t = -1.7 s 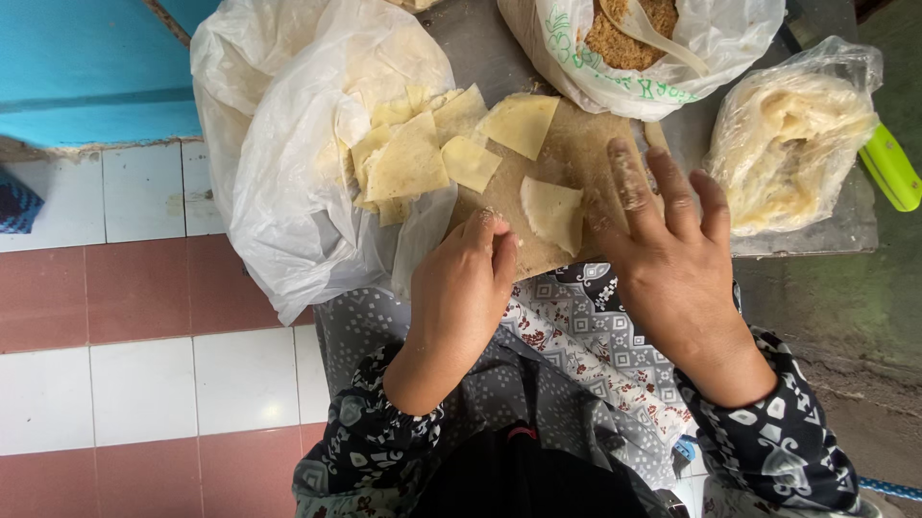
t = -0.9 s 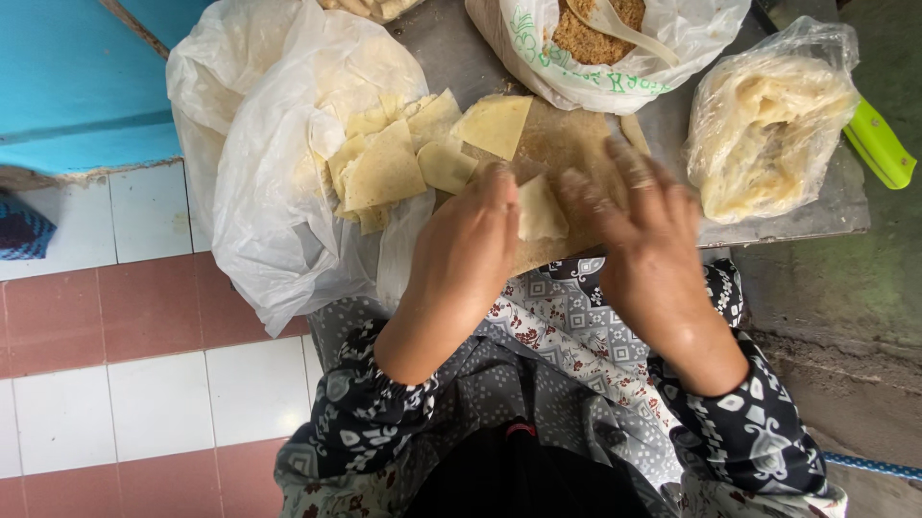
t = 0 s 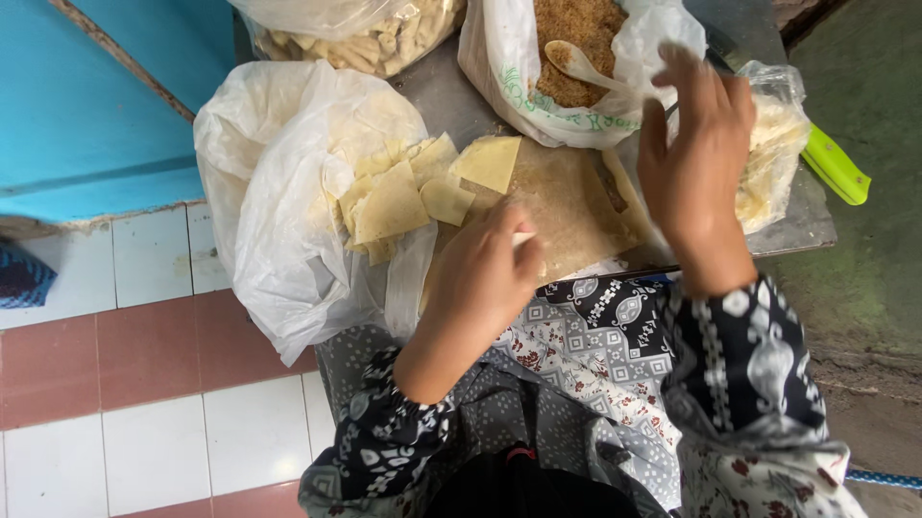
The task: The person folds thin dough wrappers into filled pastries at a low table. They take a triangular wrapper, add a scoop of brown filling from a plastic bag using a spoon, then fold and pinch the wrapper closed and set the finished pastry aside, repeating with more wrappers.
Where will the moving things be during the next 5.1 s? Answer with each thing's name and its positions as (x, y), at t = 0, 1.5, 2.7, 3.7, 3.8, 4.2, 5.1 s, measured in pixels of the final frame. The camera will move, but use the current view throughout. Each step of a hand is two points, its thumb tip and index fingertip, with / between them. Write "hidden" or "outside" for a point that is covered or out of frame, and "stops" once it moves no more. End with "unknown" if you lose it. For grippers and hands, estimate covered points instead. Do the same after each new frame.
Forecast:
pale plastic spoon: (583, 68) (620, 58) (534, 262) (584, 74) stops
left hand: (536, 239)/(520, 232) (493, 260)/(487, 249) (492, 268)/(486, 241) (507, 262)/(498, 247) (506, 257)/(500, 247) (505, 261)/(493, 245) (510, 264)/(503, 253)
right hand: (663, 103)/(664, 55) (692, 46)/(674, 44) (608, 292)/(602, 282) (622, 105)/(638, 45) (574, 241)/(579, 193) (551, 275)/(532, 240) (541, 270)/(547, 225)

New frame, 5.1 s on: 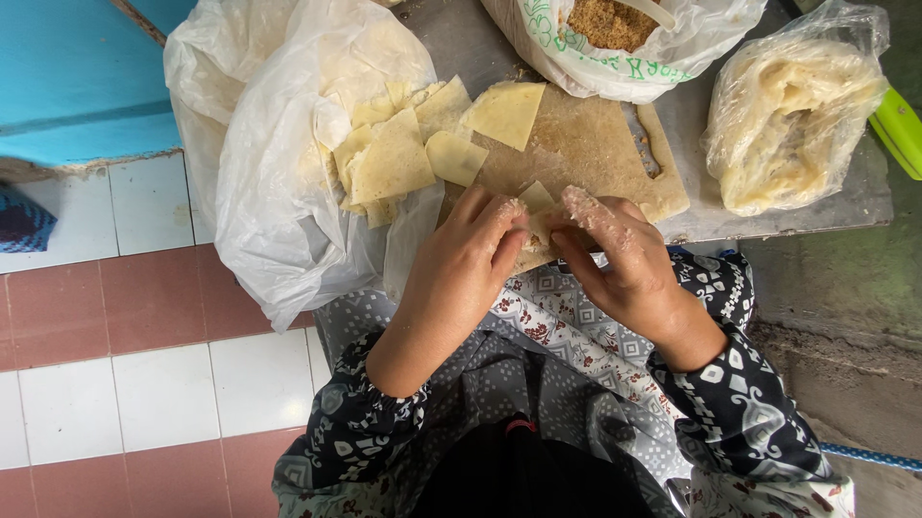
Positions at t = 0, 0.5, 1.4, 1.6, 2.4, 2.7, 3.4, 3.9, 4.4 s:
thin triangular dough wrapper: (539, 213) (534, 214) (531, 214) (531, 212) (528, 209) (526, 208) (529, 204) (528, 202) (520, 208)
left hand: (523, 232)/(515, 220) (523, 237)/(516, 224) (511, 256)/(509, 239) (524, 263)/(520, 234) (514, 213)/(509, 207) (513, 239)/(512, 226) (508, 219)/(499, 205) (500, 234)/(515, 214) (510, 212)/(510, 174)
right hand: (556, 239)/(568, 190) (552, 246)/(582, 195) (556, 255)/(548, 225) (552, 242)/(572, 205) (542, 225)/(578, 149) (541, 222)/(575, 149) (537, 226)/(563, 173) (541, 227)/(565, 171) (537, 221)/(557, 191)

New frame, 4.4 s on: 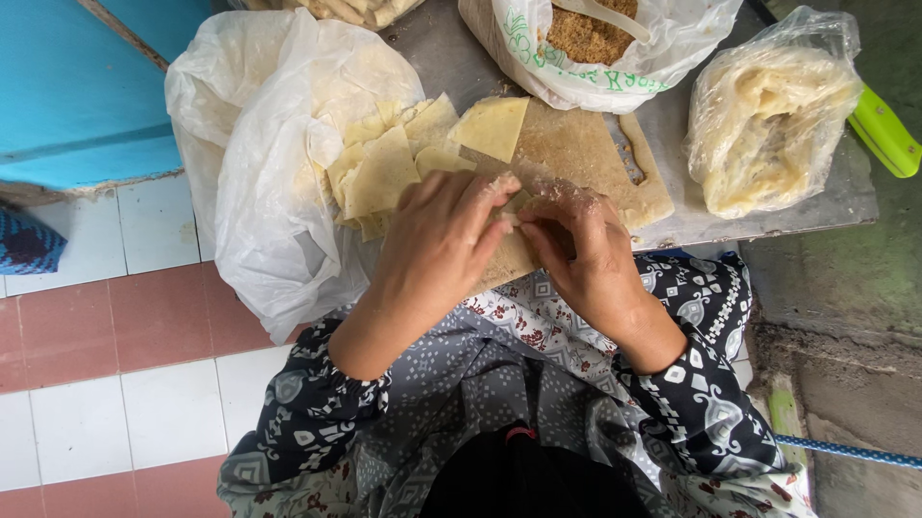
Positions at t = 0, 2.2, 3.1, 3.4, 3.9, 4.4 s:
fan-shaped dough wrapper: (491, 127) (491, 127) (510, 137) (506, 185) (512, 239) (512, 256)
left hand: (502, 221)/(501, 185) (308, 133)/(275, 100) (458, 172)/(462, 144) (480, 215)/(487, 188) (514, 267)/(520, 246) (510, 280)/(515, 264)
right hand: (529, 229)/(546, 199) outside (516, 138)/(540, 44) (526, 225)/(554, 150) (548, 253)/(612, 175) (547, 277)/(616, 208)

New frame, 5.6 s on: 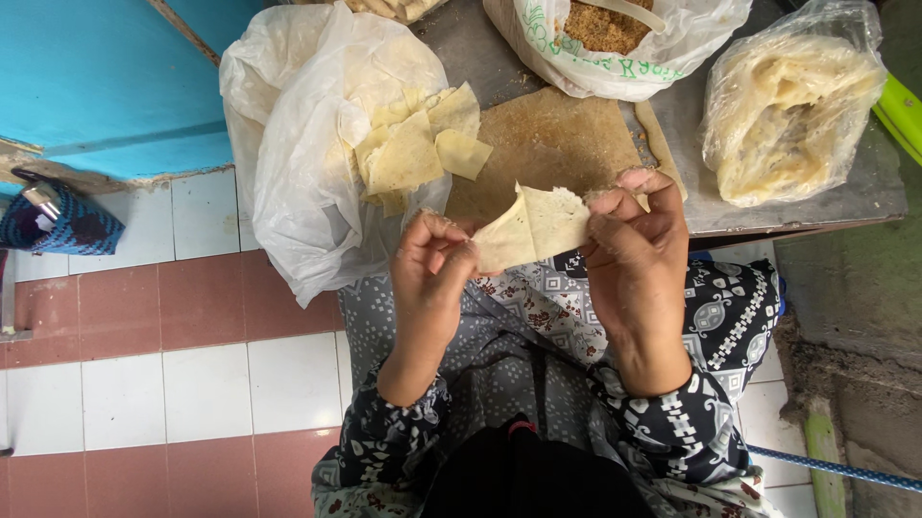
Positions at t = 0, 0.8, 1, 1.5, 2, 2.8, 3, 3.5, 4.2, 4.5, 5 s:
pale plastic spoon: (622, 7) (622, 7) (622, 7) (622, 7) (622, 7) (622, 7) (622, 7) (610, 0) outside outside (568, 193)
fan-shaped dough wrapper: (547, 224) (566, 218) (563, 163) (529, 217) (535, 213) (539, 219) (543, 215) (546, 217) (539, 222) stops
thin pale dough wrapper: (500, 239) (360, 151) stops
left hand: (471, 244)/(462, 244) (553, 212)/(559, 157) (525, 181)/(533, 163) (492, 235)/(505, 200) (512, 207)/(501, 193) (514, 207)/(501, 204) (518, 204)/(505, 201) (517, 214)/(509, 208) (511, 222)/(507, 215) (508, 225)/(500, 215) (502, 220)/(497, 216)
right hand: (598, 217)/(628, 173) (587, 182)/(590, 128) (596, 166)/(597, 104) (769, 171)/(764, 144) (770, 186)/(752, 159) (601, 212)/(548, 166) (607, 220)/(552, 166) (676, 24)/(670, 21) outside outside (654, 193)/(650, 186)

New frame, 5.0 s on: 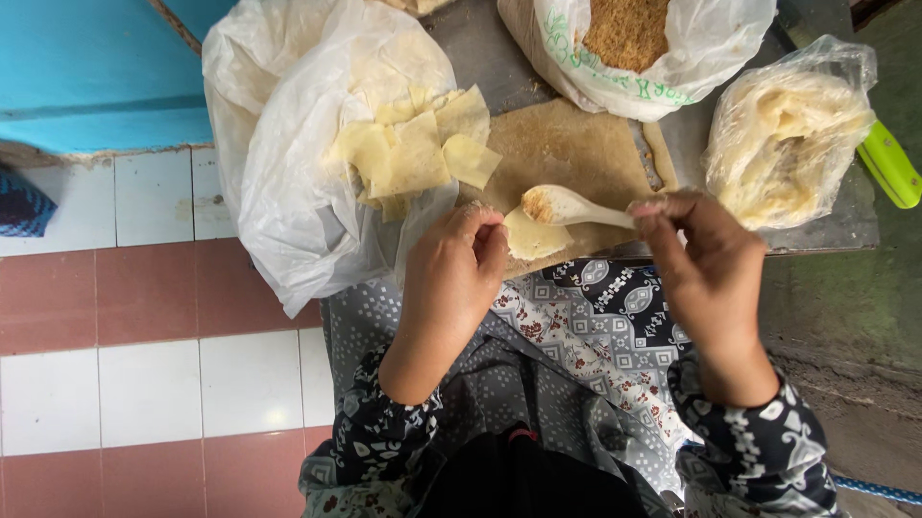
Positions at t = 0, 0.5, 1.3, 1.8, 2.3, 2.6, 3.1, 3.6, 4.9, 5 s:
pale plastic spoon: (573, 209) (559, 241) (602, 118) (635, 20) stops
fan-shaped dough wrapper: (534, 237) (534, 224) (536, 228) (536, 230) (537, 226) (537, 220) (532, 221) (535, 223) (530, 214) (529, 213)
left hand: (500, 229)/(494, 225) (504, 231)/(501, 223) (515, 234)/(509, 227) (517, 243)/(510, 233) (522, 240)/(511, 229) (522, 240)/(519, 226) (513, 273)/(515, 242) (524, 224)/(507, 215) (502, 243)/(512, 203) (505, 244)/(512, 200)
right hand: (651, 212)/(649, 205) (618, 295)/(601, 271) (652, 38)/(634, 16) (556, 251)/(574, 239) (553, 233)/(569, 207) (551, 241)/(556, 224) (556, 267)/(552, 247) (547, 241)/(550, 227) (544, 242)/(544, 216) (541, 242)/(544, 214)

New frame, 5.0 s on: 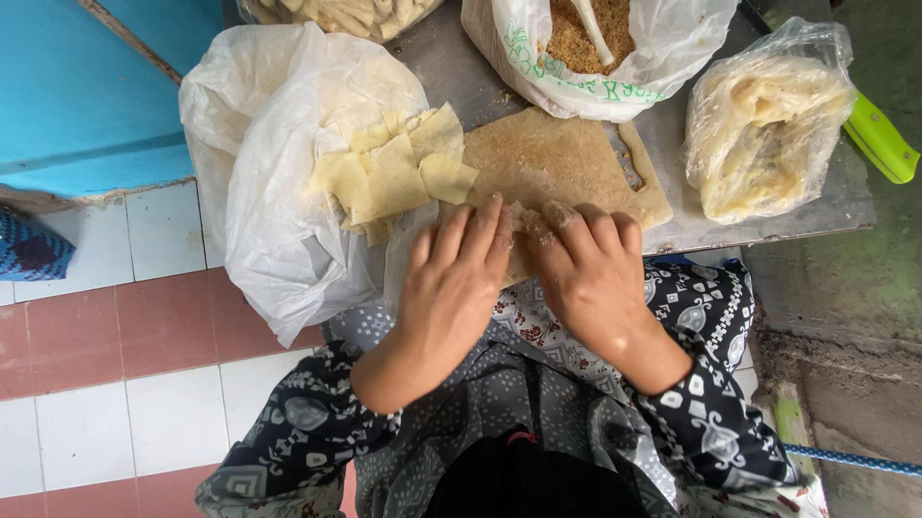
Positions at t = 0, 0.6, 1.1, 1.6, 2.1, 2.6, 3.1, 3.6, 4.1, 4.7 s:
fan-shaped dough wrapper: (517, 219) (516, 204) (516, 184) hidden hidden hidden hidden hidden hidden hidden
small dough wrapper: (448, 177) (448, 177) (448, 177) (448, 177) (451, 173) (531, 202) (522, 218) (530, 210) (517, 217) (513, 222)
left hand: (496, 252)/(499, 208) (499, 220)/(503, 148) (376, 214)/(351, 122) (444, 182)/(424, 146) (456, 170)/(449, 160) (493, 216)/(492, 201) (503, 202)/(502, 193) (503, 205)/(496, 184) (485, 221)/(477, 196) (488, 223)/(477, 224)
right hand: (531, 247)/(531, 219) (528, 221)/(529, 183) (527, 209)/(524, 171) (501, 43)/(512, 28) unknown

